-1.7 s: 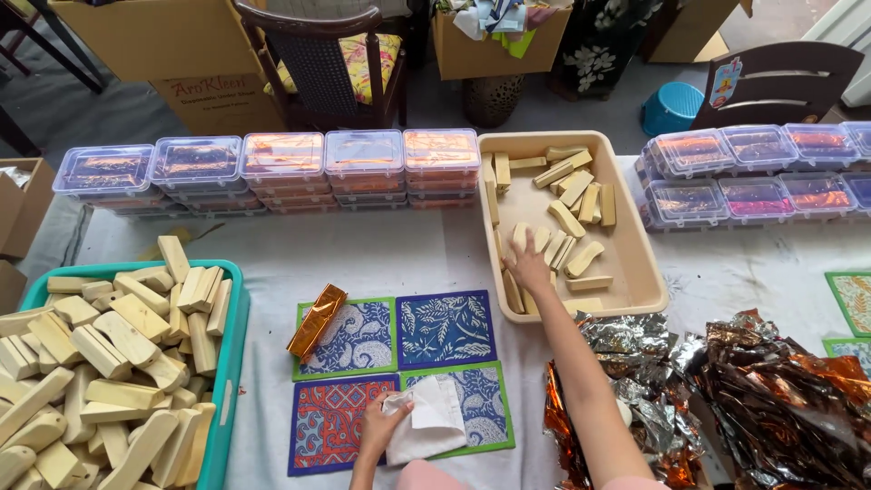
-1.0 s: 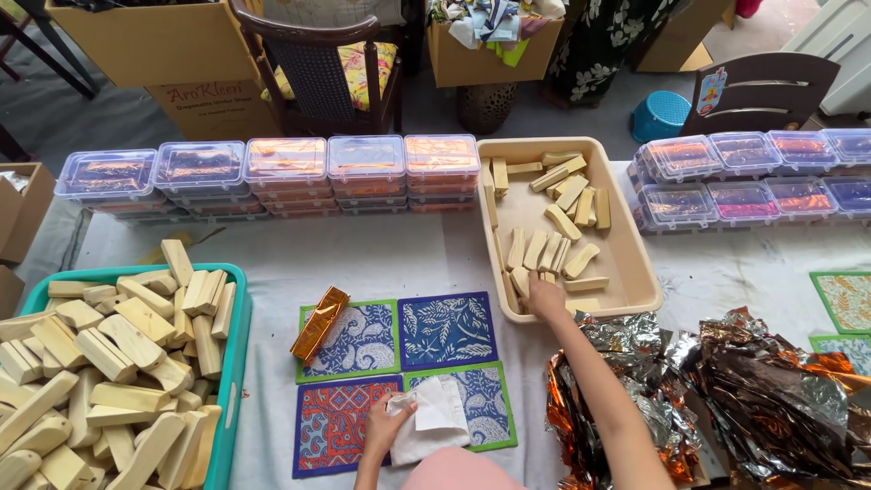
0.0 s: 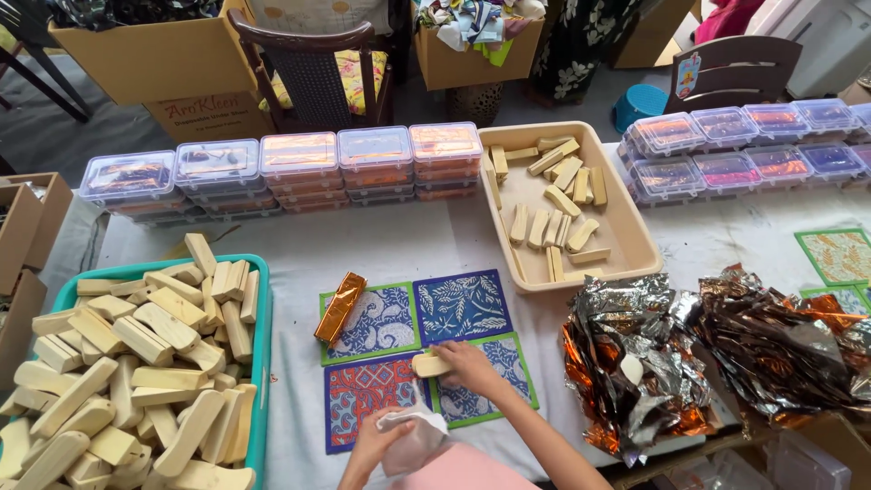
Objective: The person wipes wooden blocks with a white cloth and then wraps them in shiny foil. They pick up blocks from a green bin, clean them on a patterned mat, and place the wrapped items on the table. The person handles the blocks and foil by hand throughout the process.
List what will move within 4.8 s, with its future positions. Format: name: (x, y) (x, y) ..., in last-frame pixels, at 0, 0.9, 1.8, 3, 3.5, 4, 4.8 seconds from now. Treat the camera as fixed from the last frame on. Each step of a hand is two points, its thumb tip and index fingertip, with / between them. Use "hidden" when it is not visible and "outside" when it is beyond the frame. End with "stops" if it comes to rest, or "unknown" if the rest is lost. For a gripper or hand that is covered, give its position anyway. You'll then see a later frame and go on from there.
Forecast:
white cloth: (412, 434) (447, 325) (442, 347) (439, 385) (428, 401) (432, 396) (465, 363)
pale wooden block: (431, 363) (445, 369) hidden hidden (432, 390) (433, 375) (459, 389)
yellowish wooden block: (433, 372) (418, 389) stops
left hand: (416, 425)/(415, 415) (421, 359)/(425, 349) (383, 438)/(386, 428) (402, 427)/(404, 415) (440, 423)/(410, 381) (441, 417)/(411, 377) (445, 415)/(439, 387)
right hand: (446, 380)/(431, 345) (463, 356)/(461, 335) (431, 384)/(426, 360) (427, 391)/(436, 371) (440, 366)/(430, 360) (445, 365)/(431, 359) (478, 337)/(465, 337)

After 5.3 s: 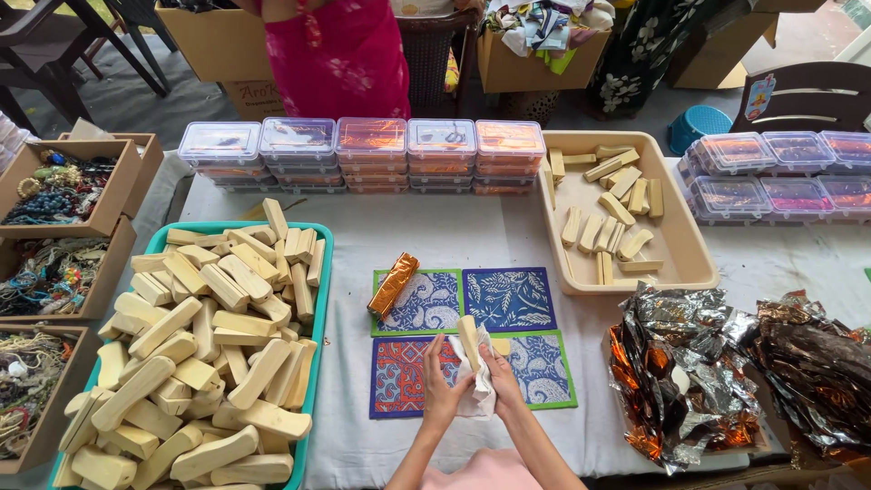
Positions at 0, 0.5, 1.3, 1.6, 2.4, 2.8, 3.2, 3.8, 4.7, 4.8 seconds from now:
white cloth: (475, 374) (510, 355) (488, 374) (511, 349) (493, 372) (506, 353) (515, 344) (480, 376) stops
pale wooden block: (470, 344) (498, 375) (465, 354) (503, 373) (473, 350) (486, 359) (508, 367) (459, 350) (477, 348) (473, 348)
left hand: (475, 373)/(441, 336) (474, 374)/(478, 366) (469, 362)/(446, 328) (487, 380)/(490, 366) (473, 361)/(452, 326) (478, 370)/(463, 351) (507, 401)/(497, 378) (481, 381)/(432, 332) (484, 380)/(449, 341) (483, 378)/(441, 336)
right hand: (484, 346)/(472, 344) (517, 332)/(507, 336) (487, 348)/(478, 349) (525, 331)/(513, 331) (492, 345)/(481, 345) (516, 333)/(502, 335) (538, 332)/(510, 332) (485, 345)/(471, 346) stops

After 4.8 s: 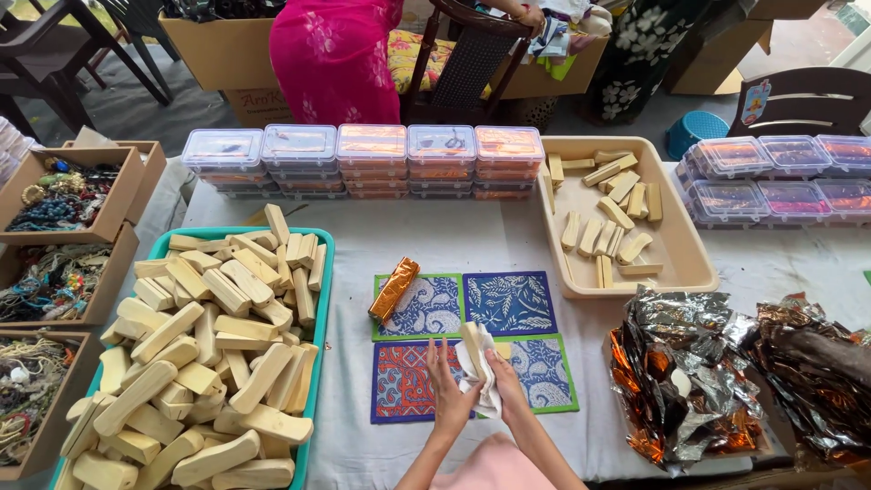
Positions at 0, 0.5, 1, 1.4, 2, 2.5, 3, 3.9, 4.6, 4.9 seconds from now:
white cloth: (479, 372) (509, 354) (488, 371) (492, 381) (499, 358) (488, 370) (508, 348) (491, 377) (496, 350) (475, 373)
pale wooden block: (474, 350) (506, 366) (477, 358) (467, 354) (500, 367) (469, 347) (508, 376) (471, 362) (499, 369) (466, 350)
left hand: (483, 380)/(442, 338) (481, 370)/(484, 357) (489, 386)/(458, 339) (468, 372)/(444, 331) (508, 400)/(472, 344) (491, 392)/(439, 327) (494, 390)/(492, 366) (470, 379)/(457, 343) (502, 395)/(477, 358) (485, 383)/(444, 344)
right hand: (489, 351)/(474, 351) (522, 338)/(507, 341) (494, 349)/(479, 348) (489, 357)/(478, 354) (510, 341)/(495, 340) (488, 356)/(481, 349) (516, 338)/(507, 335) (493, 355)/(483, 354) (514, 342)/(496, 341) (487, 357)/(472, 357)

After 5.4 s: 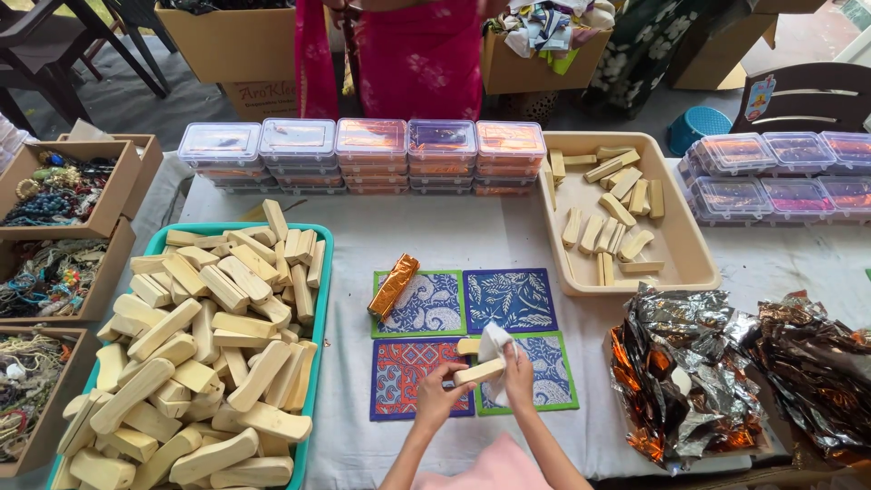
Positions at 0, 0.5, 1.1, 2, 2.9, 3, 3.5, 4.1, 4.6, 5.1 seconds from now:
white cloth: (495, 354) (471, 339) (523, 356) (511, 348) (491, 335) (484, 345) (479, 355) (501, 340) (479, 354) (485, 358)
pale wooden block: (480, 372) (455, 376) (449, 355) (459, 342) (449, 354) stops
yellowish wooden block: (475, 347) (496, 344) (517, 340) hidden (495, 359) (486, 350) (475, 352) (499, 362) (483, 343) (474, 364)
left hand: (473, 383)/(465, 367) (436, 369)/(432, 366) (444, 366)/(431, 344) (456, 358)/(441, 345) (497, 395)/(486, 365) (493, 389)/(481, 360) (466, 353)/(445, 322) (492, 384)/(491, 369) (485, 373)/(447, 327) (467, 353)/(456, 336)
right hand: (509, 344)/(499, 344) (478, 356)/(478, 332) (516, 352)/(518, 349) (539, 341)/(511, 332) (511, 336)/(494, 333) (501, 342)/(487, 338) (486, 348)/(475, 345) (523, 341)/(495, 340) (496, 346)/(481, 343) (498, 349)/(485, 352)

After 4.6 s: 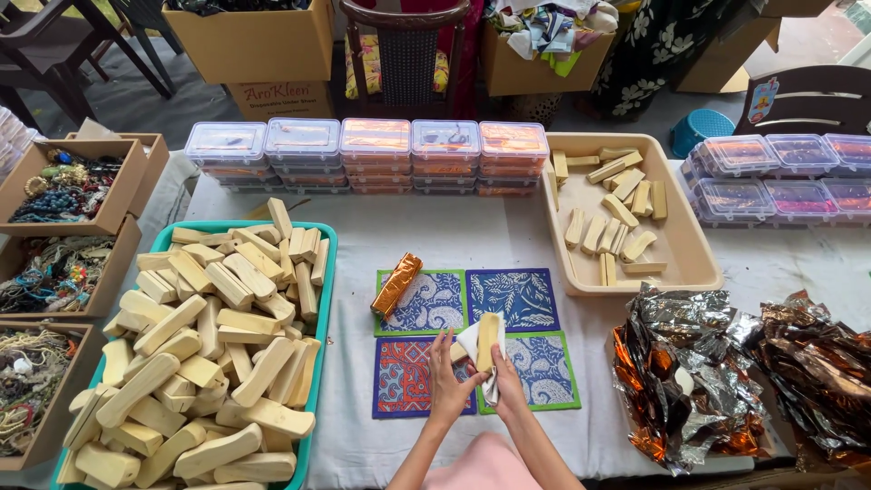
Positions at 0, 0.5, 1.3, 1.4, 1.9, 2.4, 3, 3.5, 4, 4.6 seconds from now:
white cloth: (480, 354) (487, 358) (507, 357) (503, 358) (484, 371) (494, 365) (500, 348) (488, 366) (514, 348) (486, 361)
yellowish wooden block: (486, 343) (476, 362) (507, 370) (503, 369) (478, 344) (470, 355) (496, 351) (469, 336) (506, 370) (482, 330)
left hand: (486, 373)/(449, 327) (469, 353)/(458, 335) (500, 380)/(497, 365) (504, 383)/(494, 366) (483, 375)/(470, 342) (478, 367)/(469, 341) (495, 377)/(482, 355) (480, 368)/(443, 321) (493, 376)/(492, 357) (474, 372)/(449, 334)
right hand: (498, 346)/(482, 342) (500, 349)/(487, 352) (520, 339)/(507, 336) (517, 343)/(499, 343) (491, 348)/(478, 345) (504, 344)/(488, 346) (516, 336)/(492, 335) (492, 350)/(477, 349) (523, 342)/(504, 344) (489, 349)/(481, 344)

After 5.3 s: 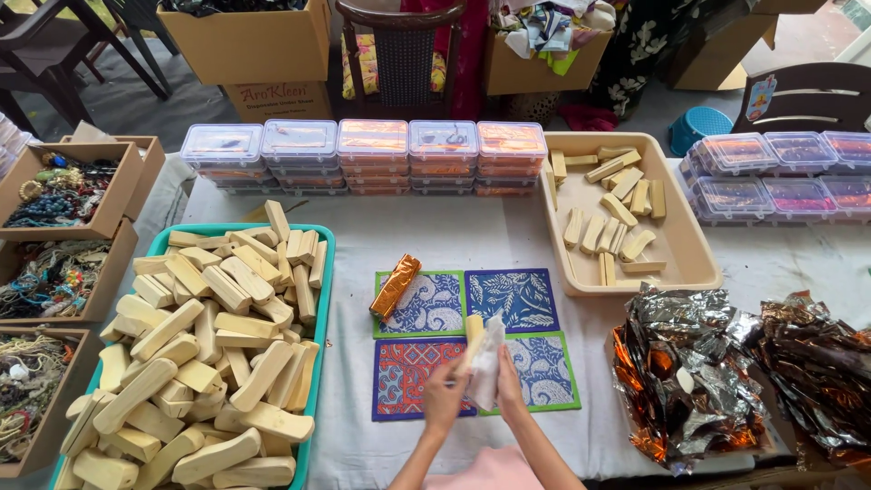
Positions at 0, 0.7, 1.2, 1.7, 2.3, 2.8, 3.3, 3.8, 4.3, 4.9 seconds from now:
white cloth: (486, 365) (477, 379) (508, 368) (569, 337) stops
pale wooden block: (461, 367) (462, 348) (484, 391) (439, 354) (444, 354) (455, 357) (417, 346) (475, 357) (468, 363) (471, 354)
yellowish wooden block: (474, 336) (471, 340) (471, 340) (471, 340) (474, 336) (487, 337) (460, 364) (476, 364) (470, 369) (471, 361)
left hand: (462, 368)/(454, 353) (474, 381)/(444, 338) (492, 399)/(481, 382) (440, 365)/(438, 356) (448, 366)/(436, 350) (458, 378)/(444, 352) (420, 361)/(396, 346) (465, 377)/(464, 350) (458, 380)/(463, 351) (452, 371)/(462, 344)
right hand: (503, 347)/(499, 339) (485, 361)/(474, 357) (520, 347)/(511, 348) (534, 343)/(556, 320) (466, 368)/(464, 347) (500, 363)/(499, 336) (485, 365)/(470, 349) (492, 355)/(494, 332) (486, 371)/(476, 346) (483, 366)/(483, 343)

